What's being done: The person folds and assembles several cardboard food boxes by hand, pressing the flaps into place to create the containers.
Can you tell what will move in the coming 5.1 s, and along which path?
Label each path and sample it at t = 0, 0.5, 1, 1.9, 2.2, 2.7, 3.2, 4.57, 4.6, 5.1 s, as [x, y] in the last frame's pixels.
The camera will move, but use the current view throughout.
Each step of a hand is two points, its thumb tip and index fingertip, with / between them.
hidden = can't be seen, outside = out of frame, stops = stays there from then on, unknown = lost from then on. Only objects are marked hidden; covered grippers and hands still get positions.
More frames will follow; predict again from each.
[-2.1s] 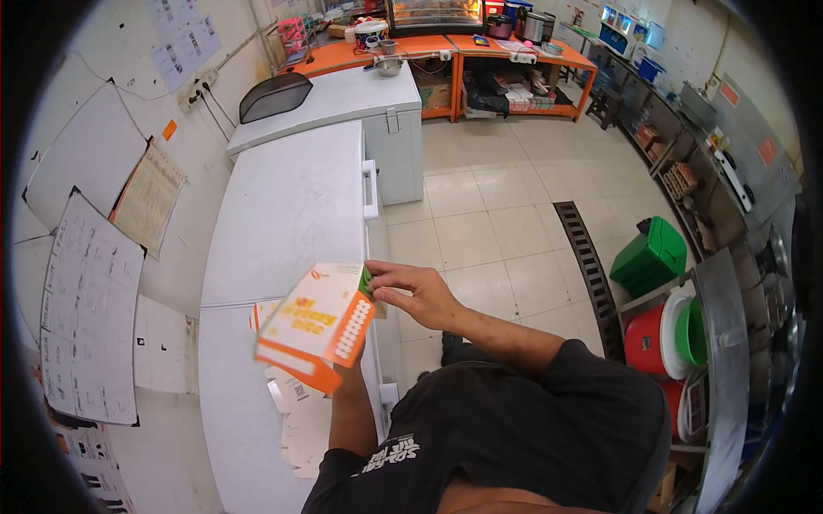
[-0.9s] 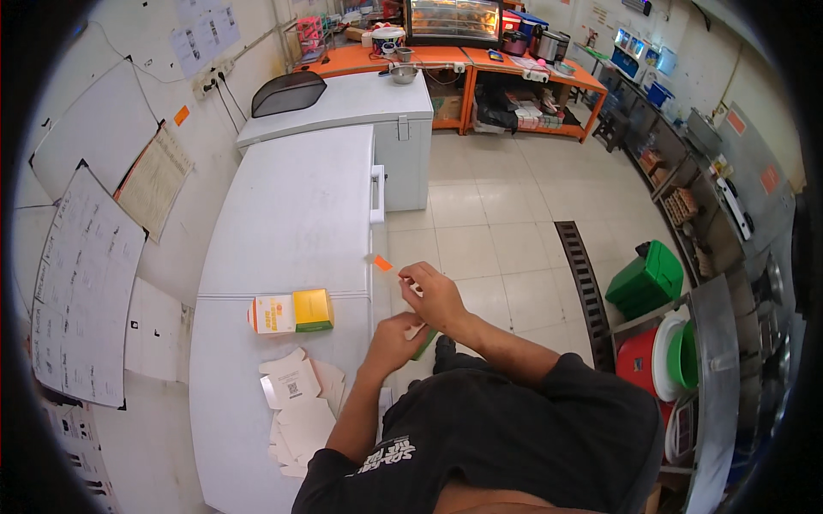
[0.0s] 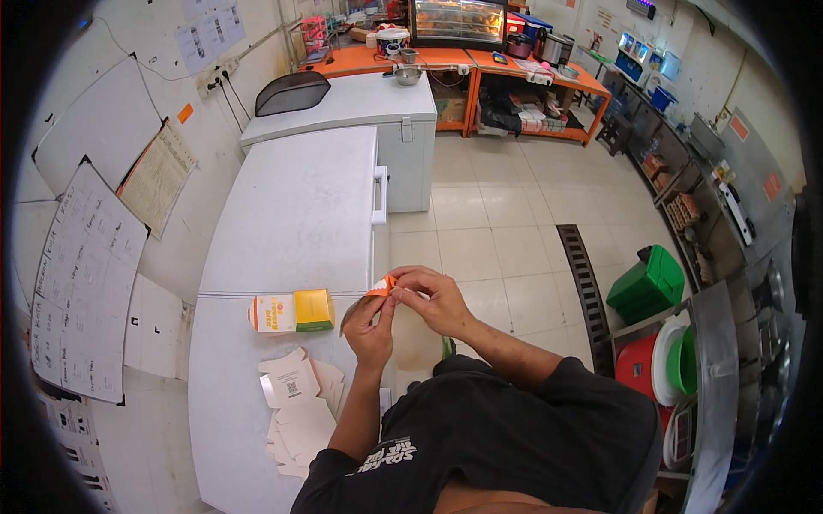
orange, yellow and green cardboard food box: [401, 321] [399, 319] [392, 319] [379, 312] [383, 313] [389, 317] [385, 320] [389, 322] [389, 323] [383, 309]
left hand: [390, 296]/[386, 286] [390, 292]/[389, 283] [380, 289]/[383, 280] [376, 293]/[375, 281] [385, 298]/[380, 288] [384, 298]/[379, 287] [377, 299]/[376, 287] [354, 305]/[357, 312] [352, 304]/[357, 311] [350, 301]/[351, 304]
right hand: [397, 291]/[394, 284] [396, 290]/[395, 285] [393, 289]/[394, 282] [394, 297]/[388, 288] [395, 298]/[395, 294] [395, 297]/[395, 292] [394, 310]/[388, 298] [384, 323]/[382, 312] [383, 323]/[382, 313] [385, 311]/[386, 303]

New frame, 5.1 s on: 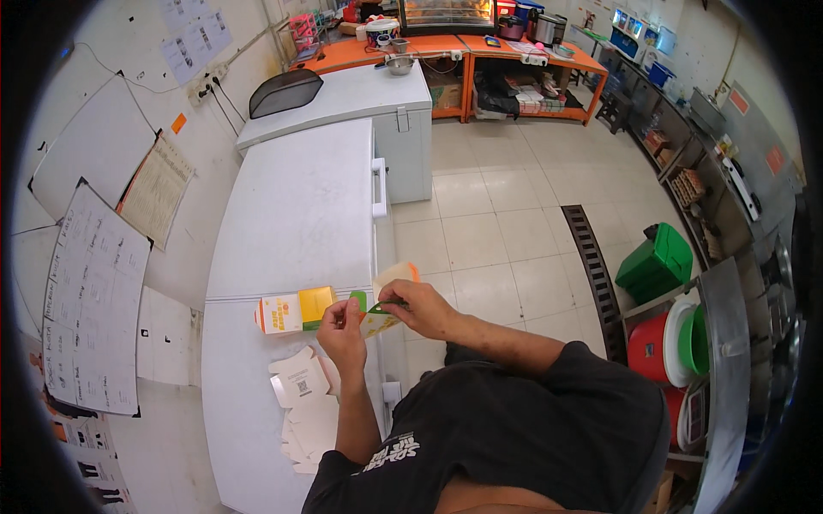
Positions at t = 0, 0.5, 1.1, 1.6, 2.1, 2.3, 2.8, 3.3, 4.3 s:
orange, yellow and green cardboard food box: [385, 303] [394, 274] [390, 297] [402, 303] [401, 310] [386, 286] [402, 324] [418, 317] [382, 315]
left hand: [350, 297]/[352, 300] [369, 303]/[372, 301] [373, 314]/[374, 314] [378, 311]/[377, 315] [363, 286]/[350, 273] [380, 283]/[373, 271] [358, 279]/[372, 279] [377, 275]/[391, 280] [317, 272]/[338, 279]
right hand: [386, 305]/[387, 297] [385, 306]/[388, 303] [385, 318]/[385, 309] [389, 317]/[392, 308] [388, 296]/[393, 293] [386, 283]/[390, 279] [396, 264]/[402, 268] [407, 242]/[417, 265] [367, 238]/[364, 261]

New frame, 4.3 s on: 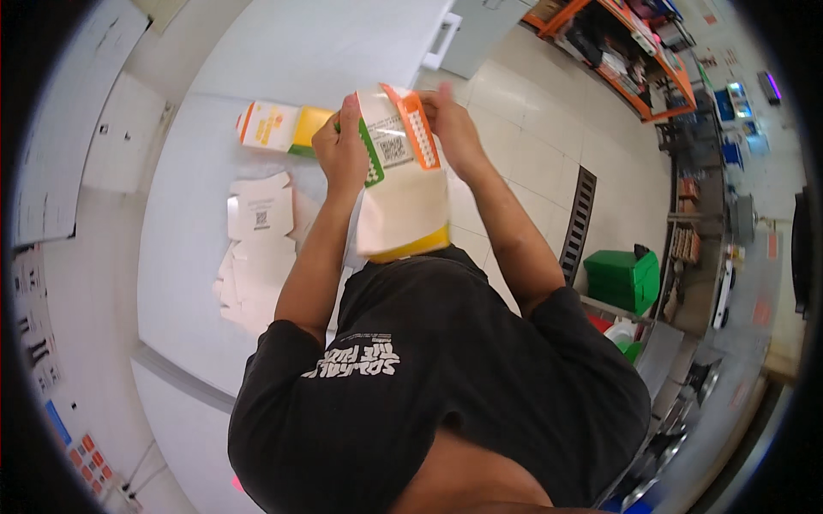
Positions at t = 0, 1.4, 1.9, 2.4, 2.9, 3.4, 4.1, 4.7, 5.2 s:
orange, yellow and green cardboard food box: [401, 177] [261, 95] [298, 108] [277, 121] [278, 137] [290, 136] [295, 129] [324, 119] [324, 119]
left hand: [349, 94]/[369, 112] [286, 94]/[257, 97] [275, 114]/[265, 110] [255, 116]/[243, 117] [254, 129]/[246, 135] [292, 135]/[280, 119] [312, 274]/[280, 265] [284, 273]/[284, 272] [285, 275]/[283, 269]
right hand: [433, 85]/[407, 106] [308, 135]/[308, 79] unknown

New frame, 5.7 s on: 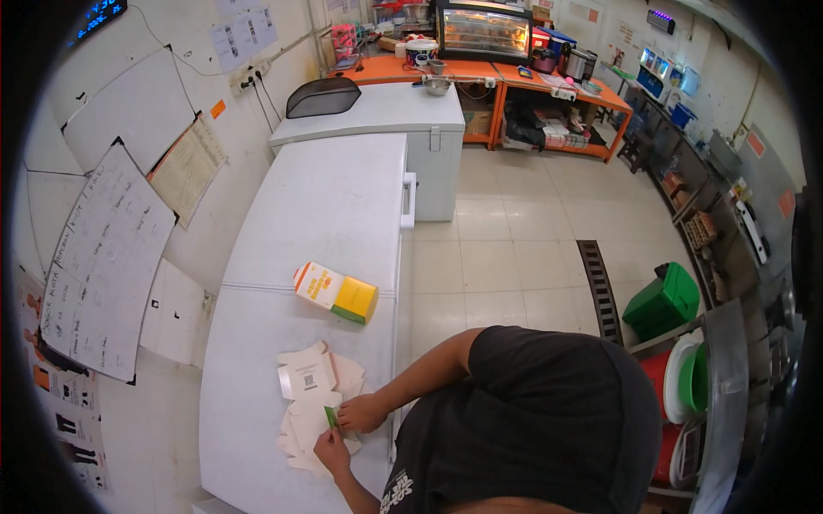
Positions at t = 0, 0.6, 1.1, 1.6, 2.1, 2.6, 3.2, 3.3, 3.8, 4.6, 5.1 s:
orange, yellow and green cardboard food box: [312, 403] [354, 392] [418, 355] [442, 320] [447, 303] [445, 303] [430, 304] [430, 304] [419, 306] [432, 342] [401, 293]
left hand: [333, 426]/[333, 427] [319, 424]/[313, 416] [349, 327]/[351, 333] [374, 294]/[377, 295] [395, 306]/[399, 300] [400, 295]/[396, 287] [406, 299]/[407, 291] [407, 299]/[408, 291] [406, 302]/[407, 291] [411, 321]/[416, 313] [381, 293]/[383, 287]
right hand: [364, 427]/[349, 424] [330, 414]/[320, 406] [388, 337]/[383, 328] [417, 307]/[414, 301] [416, 309]/[419, 303] [424, 296]/[422, 292] [428, 301]/[426, 295] [425, 300]/[424, 295] [422, 299]/[423, 295] [420, 327]/[421, 312] [409, 333]/[415, 306]

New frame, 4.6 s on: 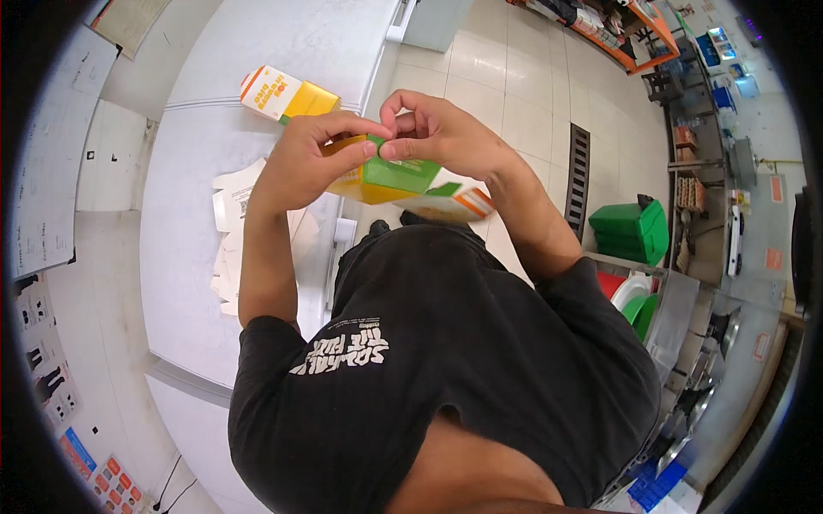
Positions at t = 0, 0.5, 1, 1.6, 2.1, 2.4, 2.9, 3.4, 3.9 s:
orange, yellow and green cardboard food box: [396, 177] [360, 100] [350, 85] [352, 100] [354, 100] [350, 113] [363, 96] [370, 107] [376, 80]
left hand: [372, 141]/[382, 132] [338, 98]/[345, 92] [332, 97]/[325, 90] [350, 110]/[347, 95] [359, 110]/[355, 95] [363, 107]/[353, 90] [342, 83]/[340, 72] [407, 128]/[399, 110] [374, 98]/[372, 92]
right hand: [383, 151]/[389, 131] [366, 157]/[383, 122] [386, 99]/[385, 83] [376, 104]/[375, 90] [372, 108]/[374, 99] [383, 114]/[375, 99] [376, 129]/[392, 110] [406, 90]/[404, 93] [396, 95]/[394, 88]

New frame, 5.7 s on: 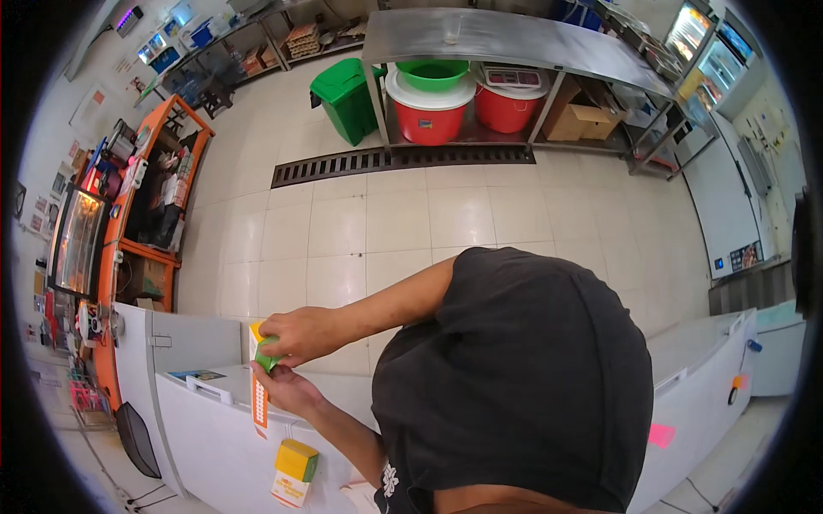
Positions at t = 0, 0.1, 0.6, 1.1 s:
orange, yellow and green cardboard food box: [264, 364] [267, 359] [353, 300] [412, 289]
left hand: [250, 364]/[256, 350] [254, 352]/[260, 341] [365, 279]/[350, 268] [413, 268]/[399, 258]
right hand: [286, 358]/[268, 347] [287, 347]/[282, 336] [400, 256]/[396, 252] [460, 231]/[457, 225]

